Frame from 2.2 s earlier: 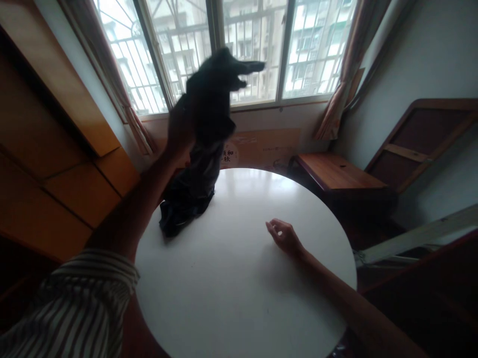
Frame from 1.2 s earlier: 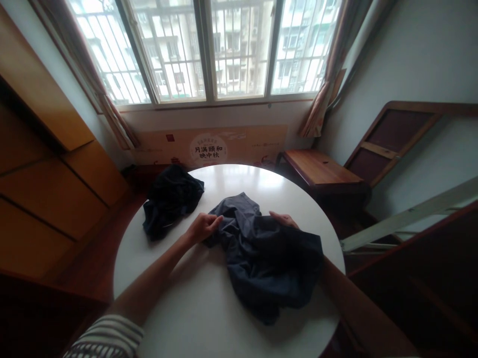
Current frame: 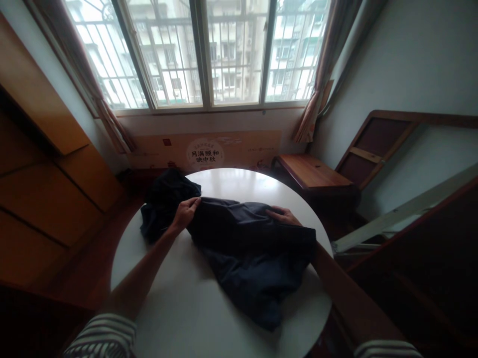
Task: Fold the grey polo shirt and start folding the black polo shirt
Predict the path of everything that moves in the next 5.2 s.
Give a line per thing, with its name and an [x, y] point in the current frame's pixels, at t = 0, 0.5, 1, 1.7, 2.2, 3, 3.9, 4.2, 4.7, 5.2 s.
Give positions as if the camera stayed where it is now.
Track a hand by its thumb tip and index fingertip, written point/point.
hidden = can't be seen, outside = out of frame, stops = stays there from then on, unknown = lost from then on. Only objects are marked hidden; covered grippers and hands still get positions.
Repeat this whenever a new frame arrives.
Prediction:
grey polo shirt: [254, 249] [237, 172] [250, 242] [242, 257] [242, 267] [237, 247] [236, 252] stops
left hand: [203, 197]/[204, 196] [197, 193]/[200, 170] [213, 267]/[219, 240] unknown
right hand: [267, 210]/[263, 210] [295, 196]/[285, 182] [279, 277]/[267, 276] [281, 230]/[279, 234] [284, 253]/[269, 233] [257, 222]/[258, 215] [269, 277]/[266, 273] [225, 332]/[222, 303] [241, 325]/[248, 319] [235, 200]/[235, 193]

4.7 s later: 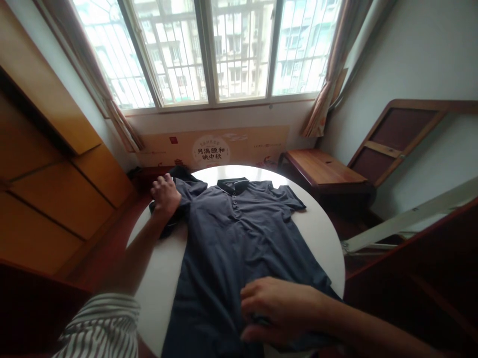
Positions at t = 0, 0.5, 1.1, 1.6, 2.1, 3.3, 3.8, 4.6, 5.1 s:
grey polo shirt: [239, 251] [242, 250] [241, 246] [242, 245] [242, 245] [239, 246] [244, 246] [242, 237] [240, 232]
left hand: [199, 190]/[201, 185] [233, 194]/[228, 189] [233, 188]/[228, 183] [231, 198]/[233, 195] [183, 323]/[197, 304] [200, 231]/[209, 235] [240, 205]/[238, 196] [236, 186]/[233, 180] [236, 184]/[235, 179]
right hand: [245, 321]/[252, 316] [240, 197]/[240, 190] [235, 205]/[238, 195] outside/[246, 304] [327, 313]/[302, 300] [296, 204]/[298, 203] [299, 191]/[301, 191] [242, 191]/[243, 184] [261, 237]/[258, 223]

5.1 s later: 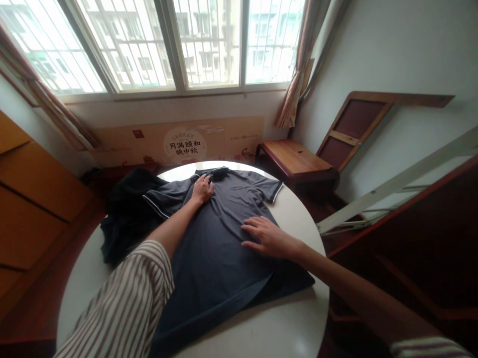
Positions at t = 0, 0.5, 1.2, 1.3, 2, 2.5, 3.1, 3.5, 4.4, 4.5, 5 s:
grey polo shirt: [220, 241] [221, 239] [227, 251] [228, 252] [224, 257] [223, 254] [221, 258] [221, 255] stops
left hand: [213, 184]/[211, 177] [178, 344]/[189, 309] [148, 351]/[158, 338] [147, 357]/[157, 344] outside [160, 194]/[153, 194] [131, 170]/[129, 171] [180, 186]/[184, 184] [205, 186]/[201, 181] [205, 186]/[201, 181] [209, 199]/[210, 197]
right hand: [243, 245]/[239, 227] [314, 291]/[308, 293] [344, 324]/[334, 322] [345, 323]/[335, 321] [345, 342]/[320, 313] [155, 343]/[174, 297] outside [200, 289]/[201, 282] [215, 202]/[216, 192] [216, 213]/[216, 200] [253, 342]/[235, 289]

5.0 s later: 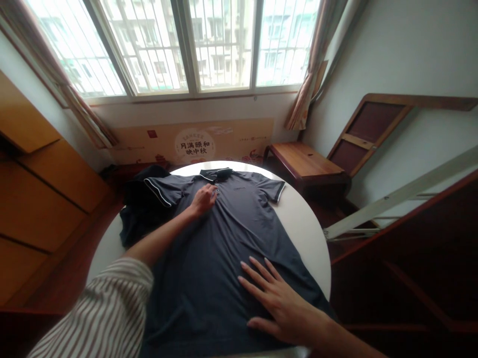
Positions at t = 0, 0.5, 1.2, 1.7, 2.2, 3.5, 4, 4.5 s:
left hand: [216, 196]/[218, 194] [173, 349]/[194, 336] outside/[166, 353] [174, 307]/[176, 309] [232, 189]/[226, 180] [237, 228]/[238, 217] [233, 247]/[236, 232] [153, 352]/[178, 337]
right hand: [254, 327]/[239, 279] [311, 333]/[281, 320] [329, 331]/[305, 319] [297, 229]/[296, 229] [271, 184]/[277, 180] [279, 207]/[284, 208] [271, 210]/[274, 206] [306, 324]/[285, 313]

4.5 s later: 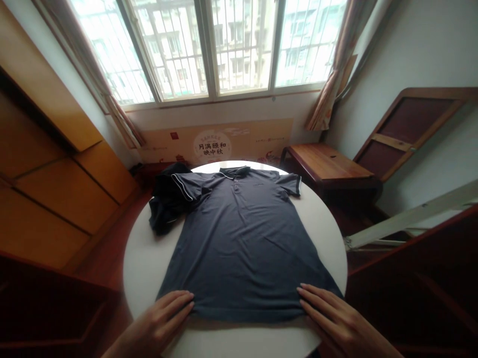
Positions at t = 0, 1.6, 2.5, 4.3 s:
left hand: [176, 317]/[196, 310] [179, 175]/[178, 174] unknown
right hand: [316, 317]/[296, 304] [176, 303]/[182, 287] [256, 181]/[255, 182] [348, 331]/[326, 314]

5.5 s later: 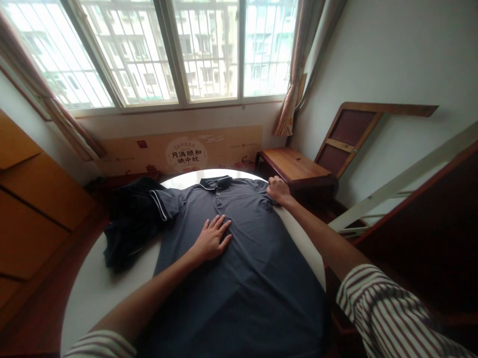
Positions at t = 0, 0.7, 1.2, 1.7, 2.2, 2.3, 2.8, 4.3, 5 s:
grey polo shirt: [232, 257] [227, 253] [231, 255] [231, 257] [230, 256] [229, 255] [229, 256] [221, 259] [226, 255]
left hand: [231, 237]/[232, 223] [204, 191]/[201, 185] [201, 189]/[199, 185] [287, 263]/[286, 241] unknown
right hand: [267, 188]/[267, 185] [229, 186]/[231, 181] [253, 184]/[256, 180] [270, 194]/[279, 192] [272, 184]/[275, 182] [271, 183]/[273, 182] [255, 200]/[261, 196] [235, 204]/[242, 194] [241, 189]/[244, 192]

